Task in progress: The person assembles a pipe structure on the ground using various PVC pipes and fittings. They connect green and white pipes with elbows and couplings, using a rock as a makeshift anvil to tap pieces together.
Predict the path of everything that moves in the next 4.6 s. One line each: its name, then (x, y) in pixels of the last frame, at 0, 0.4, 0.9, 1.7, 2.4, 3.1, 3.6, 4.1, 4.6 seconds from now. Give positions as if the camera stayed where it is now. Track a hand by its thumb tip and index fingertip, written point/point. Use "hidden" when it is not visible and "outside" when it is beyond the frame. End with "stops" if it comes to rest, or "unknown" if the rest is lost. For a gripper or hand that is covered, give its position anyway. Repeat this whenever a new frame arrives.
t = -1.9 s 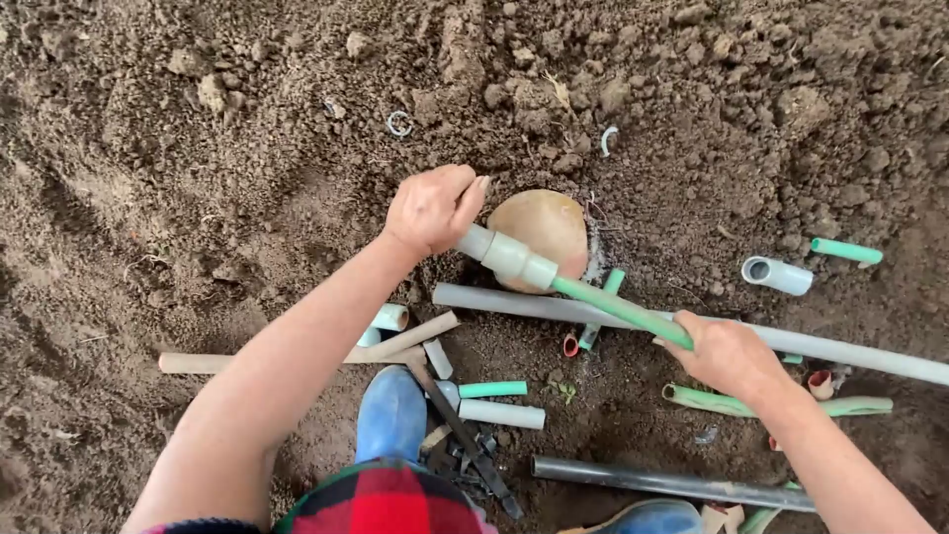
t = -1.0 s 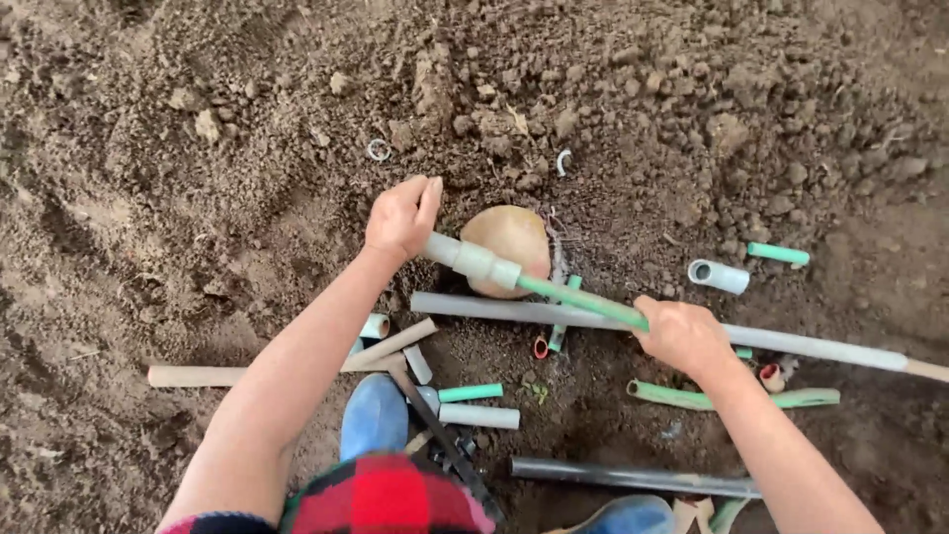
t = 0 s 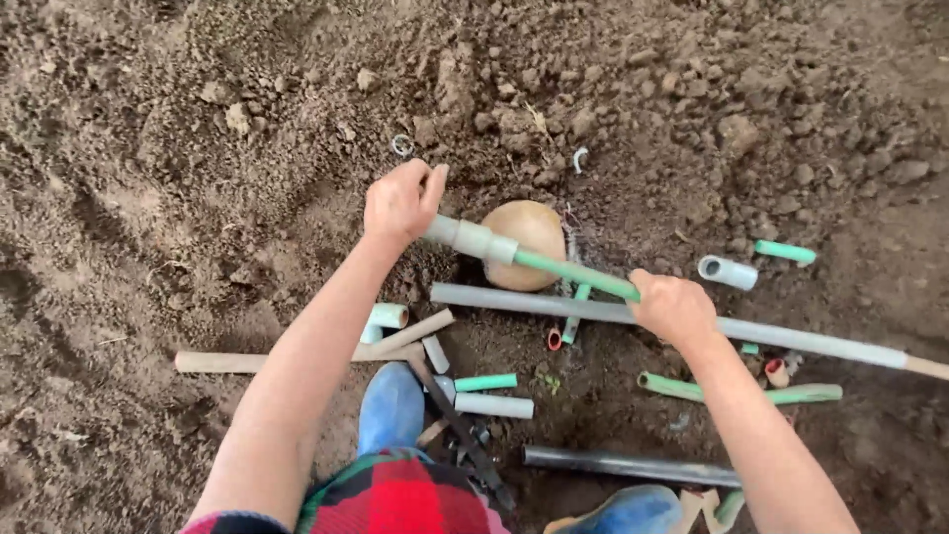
long green plastic pipe: (540, 263) (529, 253) (530, 249) (528, 247) (516, 250) (508, 253) (509, 250) stops
white stepped pipe coupling: (472, 239) (465, 231) (464, 225) (465, 226) (454, 232) (448, 228) (448, 232) (448, 228) (448, 222)
left hand: (444, 171)/(426, 192) (430, 158)/(417, 185) (431, 152)/(417, 180) (426, 154)/(415, 182) (418, 161)/(404, 188) (409, 150)/(398, 179) (405, 161)/(399, 190) (400, 159)/(395, 188) (409, 160)/(393, 173)
right hand: (637, 302)/(643, 300) (622, 291)/(635, 288) (619, 290)/(631, 287) (617, 287)/(627, 282) (611, 292)/(623, 284) (594, 292)/(611, 285) (599, 282)/(619, 280) (595, 280)/(615, 280) (595, 286)/(610, 284)

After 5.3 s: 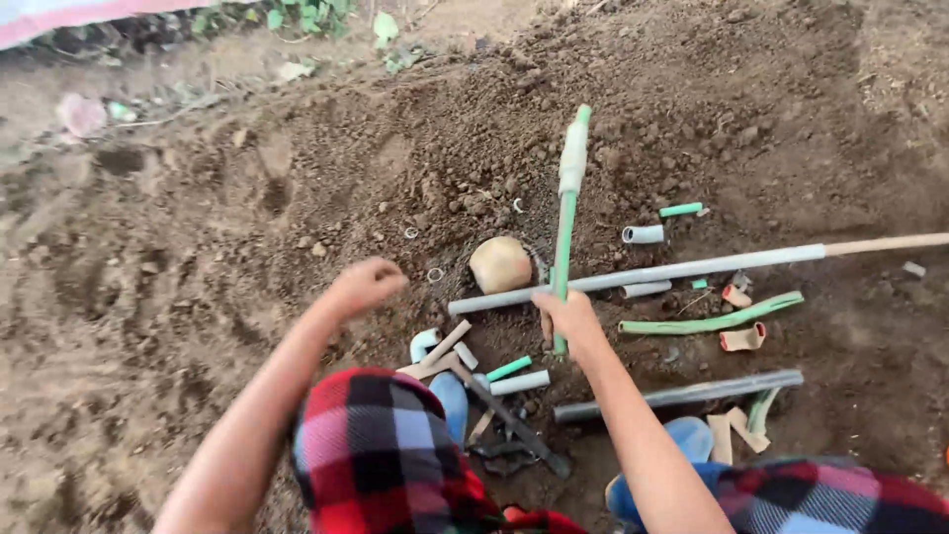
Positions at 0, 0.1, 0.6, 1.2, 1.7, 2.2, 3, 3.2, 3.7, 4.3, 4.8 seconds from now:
long green plastic pipe: (566, 230) (566, 231) (499, 223) (416, 247) (409, 254) (444, 256) (462, 277) (458, 277) (441, 275) (351, 337) (488, 270)
white stepped pipe coupling: (574, 156) (581, 149) (517, 130) (383, 151) (373, 163) (381, 223) (393, 284) (393, 282) (361, 274) (165, 436) (397, 300)
left hand: (408, 282)/(404, 277) (389, 267)/(385, 260) (437, 286)/(425, 275) (375, 145)/(393, 155) (369, 172)/(395, 180) (413, 259)/(434, 226) (440, 282)/(438, 284) (436, 278)/(437, 281) (416, 272)/(415, 274) (333, 384)/(291, 341) (372, 330)/(365, 316)
right hand: (536, 302)/(544, 317) (532, 294)/(538, 310) (454, 307)/(463, 323) (428, 363)/(431, 357) (421, 356)/(429, 360) (512, 308)/(516, 299) (549, 248)/(547, 245) (550, 252)/(550, 254) (544, 271)/(544, 272) (521, 289)/(514, 277) (583, 249)/(589, 246)

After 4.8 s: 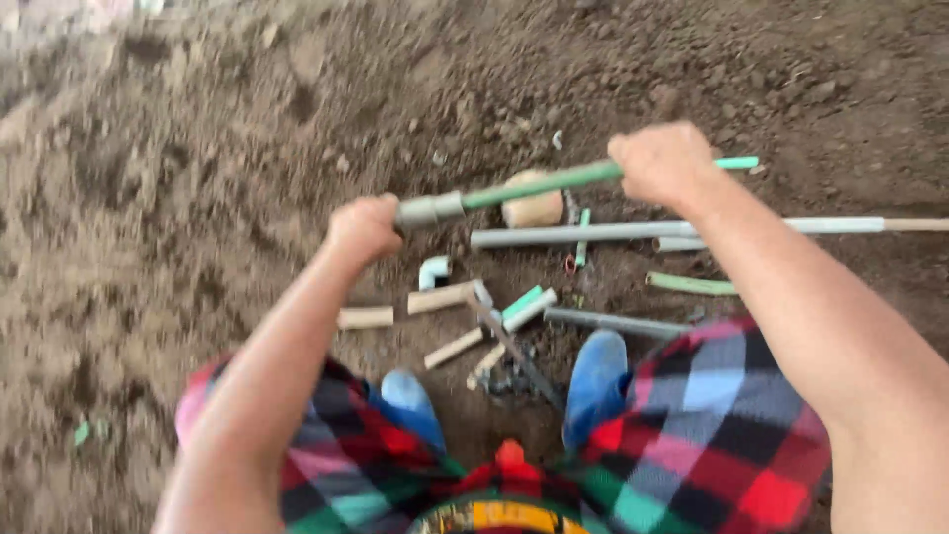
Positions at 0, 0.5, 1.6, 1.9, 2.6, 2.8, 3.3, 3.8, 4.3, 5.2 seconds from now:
long green plastic pipe: (522, 190) (509, 212) (507, 219) (506, 219) (508, 208) (531, 197) (531, 201) (565, 191) (561, 191) (588, 193)
white stepped pipe coupling: (423, 211) (449, 210) (449, 220) (450, 218) (449, 207) (470, 197) (471, 206) (498, 195) (496, 199) (523, 204)
left hand: (393, 242)/(386, 226) (419, 230)/(421, 224) (422, 235)/(427, 228) (420, 234)/(428, 228) (419, 223)/(422, 218) (442, 210)/(442, 203) (445, 219)/(449, 209) (465, 204)/(471, 201) (463, 201)/(469, 199) (499, 220)/(495, 208)
right hand: (630, 176)/(637, 174) (589, 203)/(586, 206) (586, 207)/(587, 207) (580, 200)/(583, 201) (579, 199)/(582, 197) (608, 192)/(610, 190) (602, 188)/(605, 185) (588, 189)/(585, 190) (576, 196)/(578, 192) (560, 184)/(560, 187)

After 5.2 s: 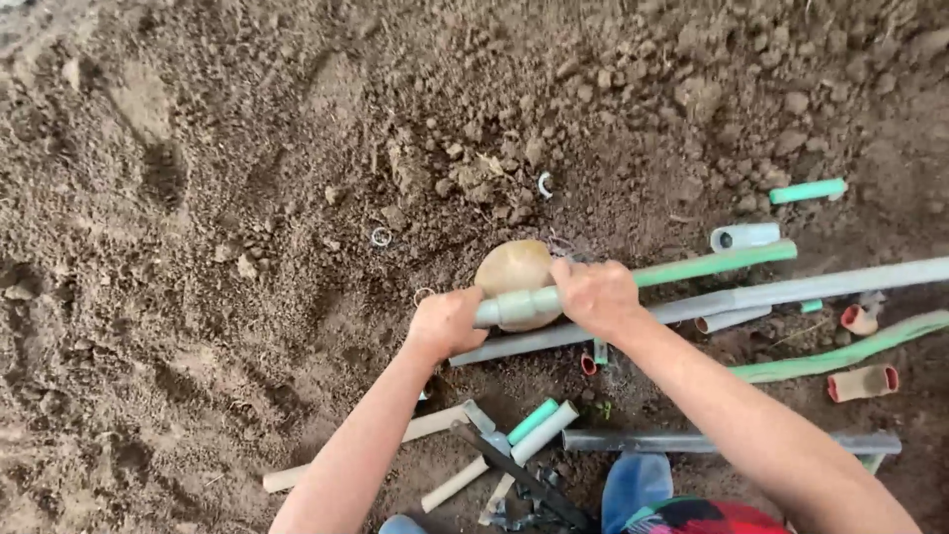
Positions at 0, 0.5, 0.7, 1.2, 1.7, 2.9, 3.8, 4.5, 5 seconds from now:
long green plastic pipe: (608, 285) (628, 332) (731, 390) (572, 494) (466, 462) (466, 414) (446, 356) (456, 321) (464, 315)
white stepped pipe coupling: (516, 307) (524, 336) (553, 330) (717, 507) (572, 431) (694, 400) (726, 403) stops
left hand: (487, 335)/(478, 310) (455, 363)/(445, 327) (392, 438)/(349, 393) outside/(517, 463) (452, 506)/(447, 462) (417, 465)/(409, 417) (429, 375)/(428, 347) (443, 331)/(422, 335) (449, 317)/(433, 331)
right hand: (566, 276)/(567, 283) (587, 345)/(563, 314) (599, 394)/(650, 353) (520, 485)/(536, 490) (562, 413)/(561, 368) (721, 368)/(695, 358) (632, 313)/(637, 305) (583, 223)/(591, 234) (584, 226)/(587, 243)

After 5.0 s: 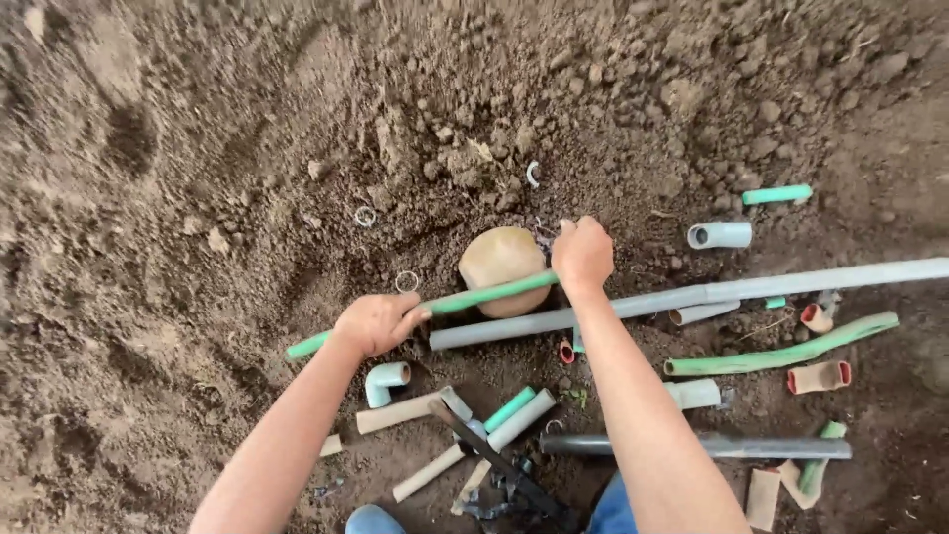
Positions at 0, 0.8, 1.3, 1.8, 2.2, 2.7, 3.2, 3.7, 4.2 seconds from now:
right hand: (567, 221)/(569, 238) (569, 220)/(574, 232) (548, 214)/(558, 232) (564, 214)/(569, 230) (564, 214)/(570, 228) (560, 217)/(567, 229) (560, 223)/(566, 238) (567, 214)/(571, 224) (565, 217)/(569, 233)

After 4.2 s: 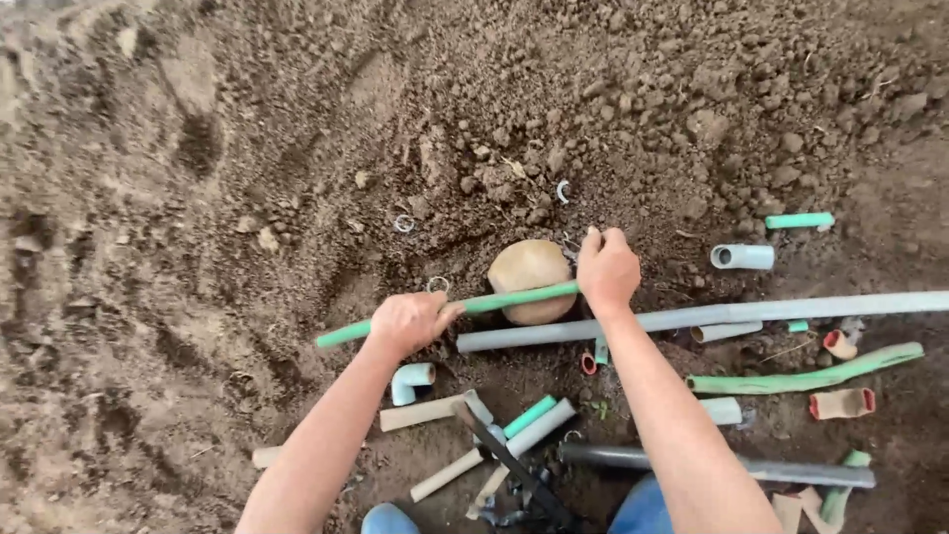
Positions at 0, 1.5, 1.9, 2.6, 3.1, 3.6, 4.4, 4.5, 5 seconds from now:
long green plastic pipe: (469, 306) (505, 294) (507, 299) (508, 300) (502, 299) (534, 420) (596, 421) (628, 438) (639, 380)
left hand: (460, 309)/(433, 316) (495, 294)/(469, 312) (493, 299)/(469, 313) (497, 304)/(470, 307) (496, 308)/(467, 312) (517, 474)/(476, 432) (509, 463)/(464, 444) (535, 464)/(487, 428) (525, 386)/(486, 356)
right hand: (592, 233)/(595, 250) (577, 214)/(586, 241) (584, 227)/(587, 248) (591, 232)/(588, 257) (569, 222)/(580, 251) (618, 418)/(654, 372) (624, 438)/(670, 403) (581, 457)/(615, 423) (588, 403)/(621, 399)

